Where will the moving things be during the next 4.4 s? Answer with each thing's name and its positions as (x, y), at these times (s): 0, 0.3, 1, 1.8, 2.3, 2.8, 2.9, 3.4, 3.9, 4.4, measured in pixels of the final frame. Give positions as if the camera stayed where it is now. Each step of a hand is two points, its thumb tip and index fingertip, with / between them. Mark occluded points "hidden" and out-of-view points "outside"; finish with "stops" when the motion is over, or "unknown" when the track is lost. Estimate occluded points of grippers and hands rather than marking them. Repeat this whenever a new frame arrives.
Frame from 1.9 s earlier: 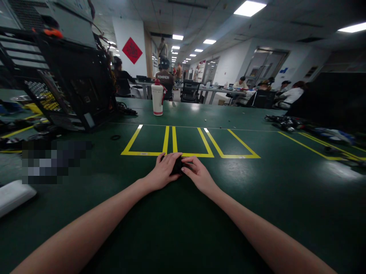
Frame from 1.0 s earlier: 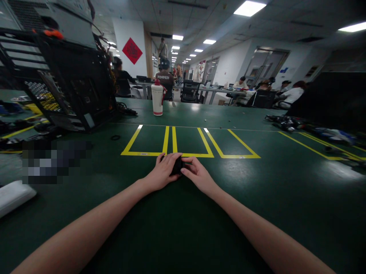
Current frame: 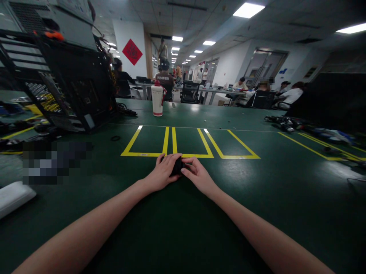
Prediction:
right hand: (183, 171)/(183, 162) (183, 170)/(182, 159) (183, 173)/(182, 162) (184, 168)/(182, 160) (184, 171)/(182, 161) (183, 172)/(182, 162) (183, 171)/(182, 160) (184, 170)/(183, 163) (185, 173)/(185, 169) (185, 171)/(182, 162)

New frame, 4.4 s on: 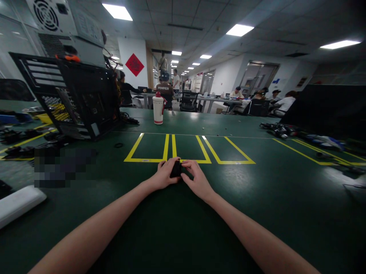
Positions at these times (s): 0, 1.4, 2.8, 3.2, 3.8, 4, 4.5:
small black device: (176, 169) (177, 170) outside (90, 258) (97, 231) (160, 180) (178, 166)
left hand: (180, 178)/(182, 159) (178, 178)/(181, 160) outside/(97, 268) unknown
right hand: (184, 175)/(181, 166) (185, 176)/(182, 164) outside/(113, 252) (225, 220)/(221, 207) (213, 224)/(204, 215) (189, 187)/(185, 181) (182, 164)/(182, 160)

